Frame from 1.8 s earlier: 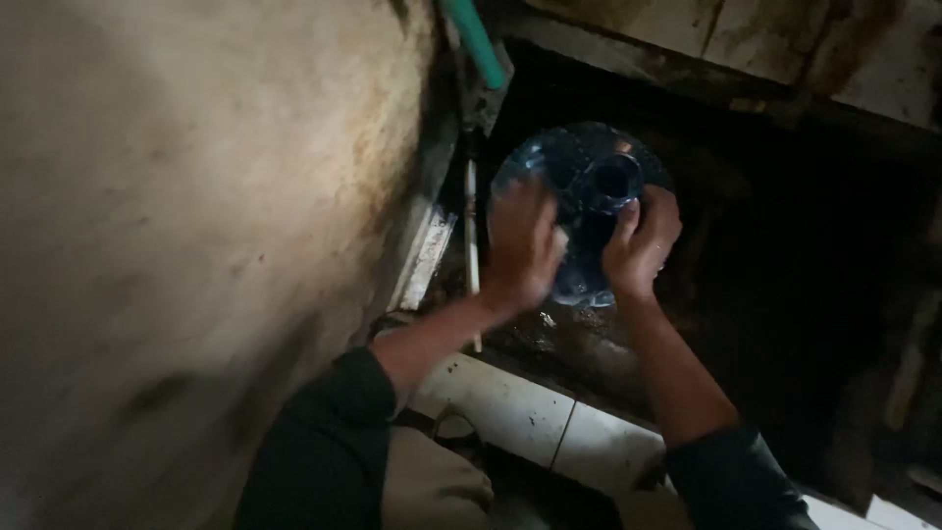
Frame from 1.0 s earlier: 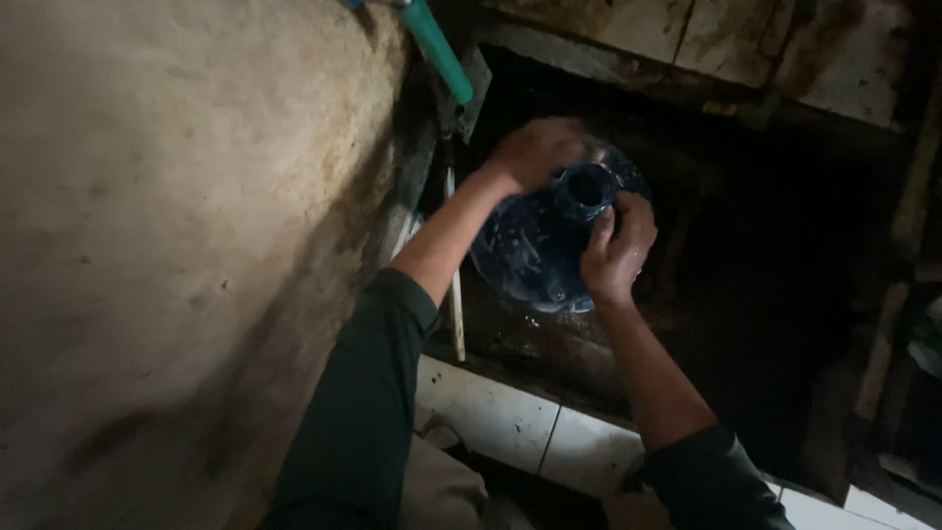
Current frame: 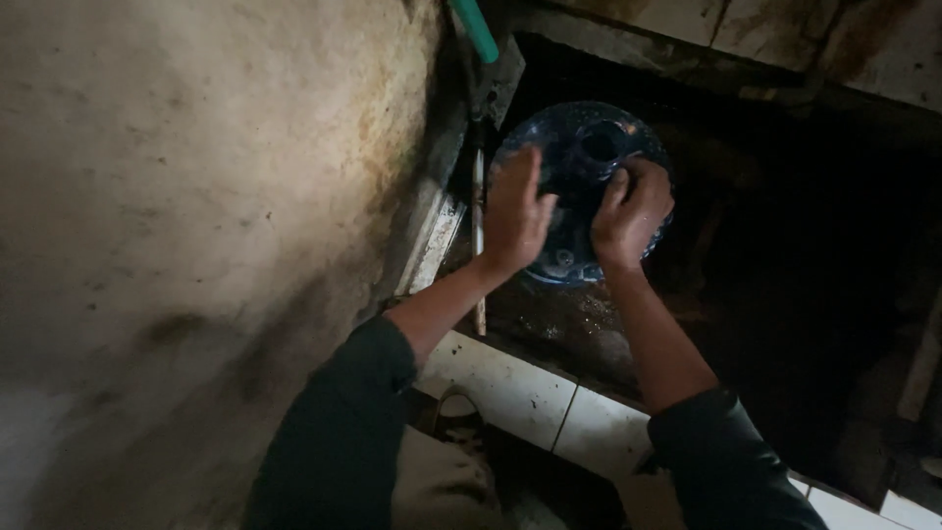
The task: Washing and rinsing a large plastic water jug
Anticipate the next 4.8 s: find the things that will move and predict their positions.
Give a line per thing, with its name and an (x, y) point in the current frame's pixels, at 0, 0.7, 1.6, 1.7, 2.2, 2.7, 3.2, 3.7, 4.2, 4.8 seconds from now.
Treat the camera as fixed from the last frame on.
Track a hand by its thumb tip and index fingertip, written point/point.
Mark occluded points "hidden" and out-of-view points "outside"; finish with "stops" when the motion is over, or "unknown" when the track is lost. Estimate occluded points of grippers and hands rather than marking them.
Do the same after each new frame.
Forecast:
large blue plastic water jug: (580, 193) (596, 186) (599, 186) (600, 186) (594, 191) (589, 189) (589, 190) (589, 190) (577, 190) (578, 200)
left hand: (561, 193)/(535, 144) (491, 164)/(478, 134) (627, 175)/(614, 111) (624, 176)/(605, 111) (619, 178)/(610, 129) (614, 184)/(597, 145) (613, 181)/(589, 147) (636, 160)/(583, 123) (586, 143)/(544, 114) (572, 140)/(554, 132)
right hand: (627, 168)/(624, 164) (488, 196)/(502, 144) (568, 273)/(540, 237) (519, 248)/(513, 225) (618, 230)/(637, 220) (612, 189)/(641, 178) (634, 139)/(618, 136) (680, 205)/(686, 200) (571, 258)/(597, 229) (666, 158)/(665, 147)

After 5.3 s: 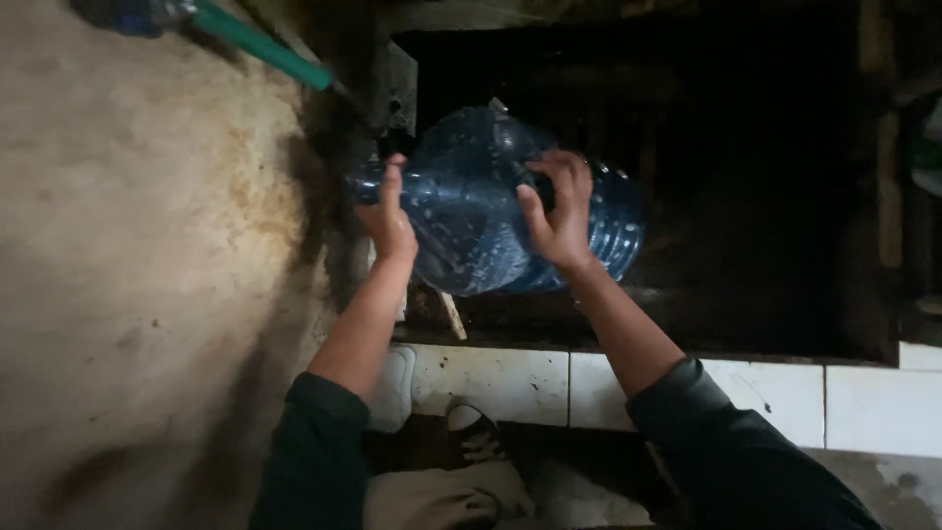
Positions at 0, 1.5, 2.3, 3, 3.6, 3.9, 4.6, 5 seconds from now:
large blue plastic water jug: (503, 202) (490, 220) (484, 222) (491, 198) stops
dark green scouring sponge: (540, 187) hidden hidden hidden (521, 192) hidden hidden hidden
left hand: (406, 150)/(385, 155) (363, 172)/(352, 172) (348, 176)/(333, 180) (373, 160)/(352, 168) (372, 165)/(355, 164) (367, 160)/(355, 158) (362, 164)/(346, 161) (355, 162)/(336, 169)
right hand: (518, 191)/(527, 166) (617, 206)/(619, 209) (627, 203)/(630, 213) (634, 209)/(629, 216) (502, 195)/(520, 187) (628, 193)/(631, 199) (593, 174)/(608, 186) (627, 189)/(626, 207)

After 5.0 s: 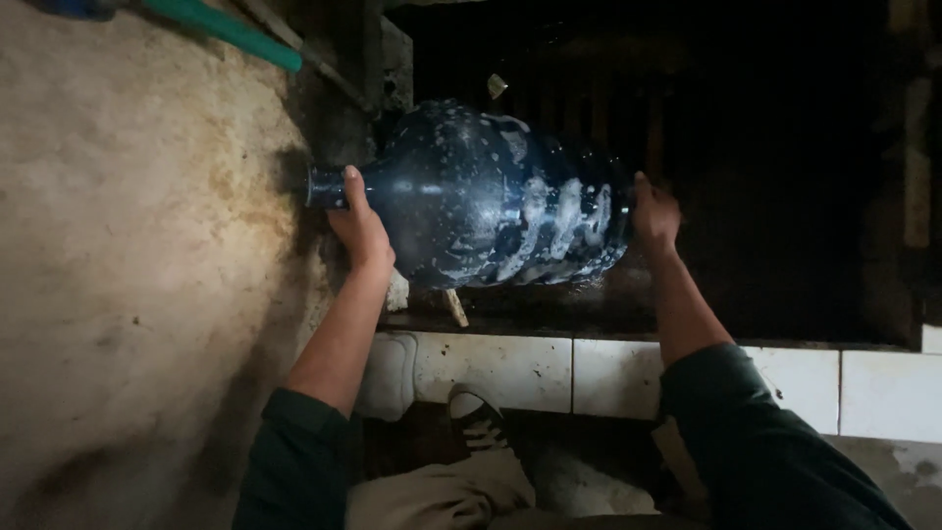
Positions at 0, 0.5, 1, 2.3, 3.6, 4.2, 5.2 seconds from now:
dark green scouring sponge: hidden (578, 193) hidden (504, 180) hidden hidden hidden
left hand: (353, 168)/(336, 176) (372, 167)/(354, 177) (367, 168)/(354, 165) (380, 179)/(363, 172) (376, 173)/(353, 183) (378, 179)/(352, 180) (381, 185)/(365, 186)
right hand: (636, 179)/(636, 197) (581, 174)/(588, 181) (590, 185)/(602, 190) (476, 177)/(486, 170) (541, 183)/(554, 186) (623, 185)/(631, 192) (557, 159)/(558, 165)

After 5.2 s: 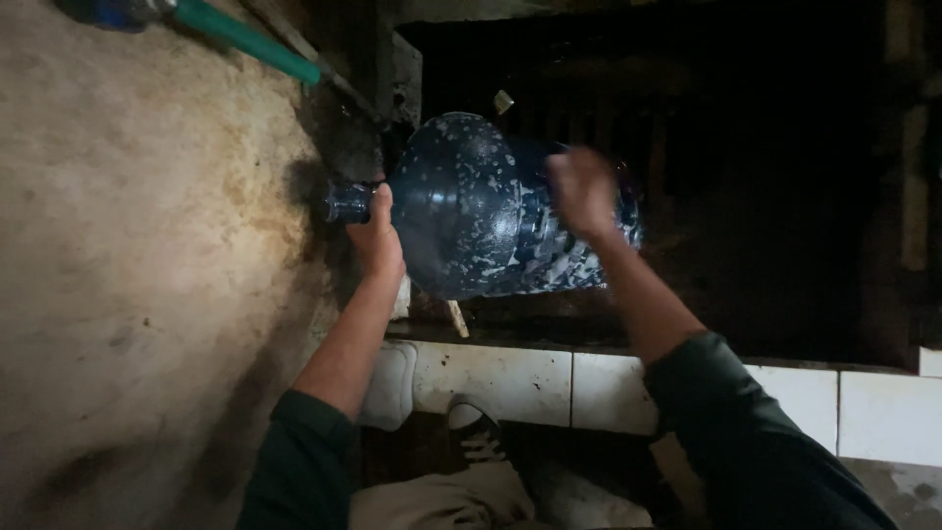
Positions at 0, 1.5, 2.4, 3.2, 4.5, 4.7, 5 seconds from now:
left hand: (385, 191)/(369, 192) (368, 181)/(352, 195) (374, 188)/(353, 197) (386, 182)/(361, 195) (389, 188)/(365, 201) (379, 188)/(359, 201) (384, 182)/(366, 198)
right hand: (557, 169)/(558, 174) (524, 190)/(519, 175) (520, 182)/(513, 161) (588, 179)/(590, 184) (531, 165)/(539, 174) (617, 181)/(627, 194) (634, 188)/(639, 198)

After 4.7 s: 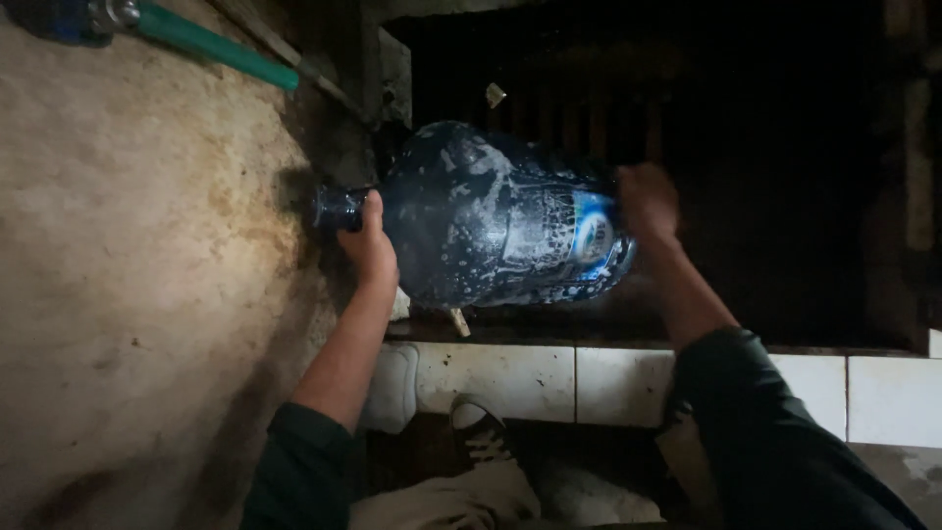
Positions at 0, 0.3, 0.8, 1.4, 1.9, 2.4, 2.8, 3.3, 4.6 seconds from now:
right hand: (617, 171)/(628, 184) (635, 178)/(640, 188) (634, 182)/(637, 188) (574, 185)/(583, 191) (489, 173)/(502, 175) (622, 173)/(623, 189) (470, 165)/(473, 166) (638, 171)/(638, 191) (619, 179)/(628, 184)

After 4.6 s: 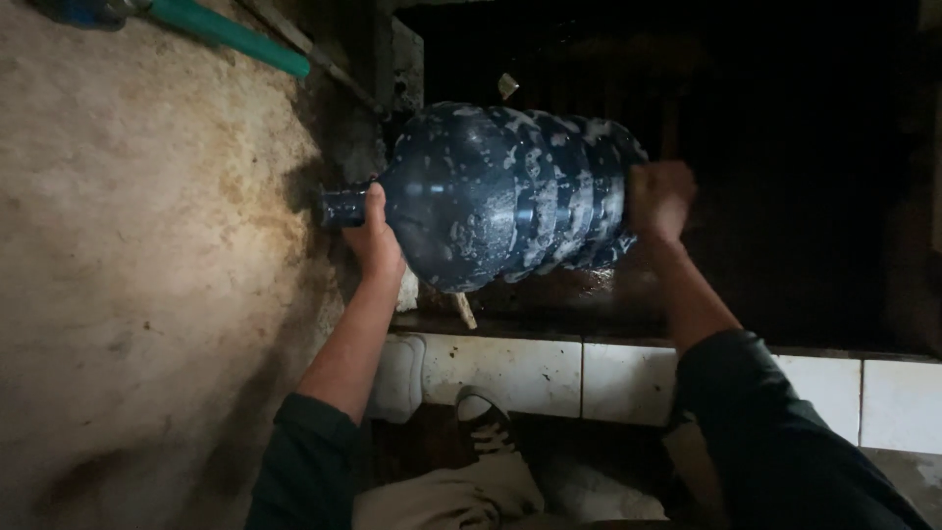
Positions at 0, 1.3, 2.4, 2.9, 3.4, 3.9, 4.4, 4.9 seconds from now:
large blue plastic water jug: (500, 196) (509, 210) (591, 198) (741, 212) (689, 205) (614, 167) (589, 140) (582, 137)
dark green scouring sponge: hidden (508, 178) hidden hidden hidden (759, 88) (731, 40) (700, 11)
left hand: (378, 178)/(360, 188) (402, 181)/(376, 180) (364, 151)/(390, 149) (466, 182)/(490, 169) (487, 209)/(521, 195) (463, 202)/(509, 198) (430, 113)/(427, 82) (536, 124)/(472, 62)
right hand: (632, 176)/(642, 181) (479, 182)/(488, 179) (810, 165)/(791, 170) outside (940, 137)/(918, 132) (723, 91)/(750, 91) (671, 45)/(716, 66) (641, 38)/outside

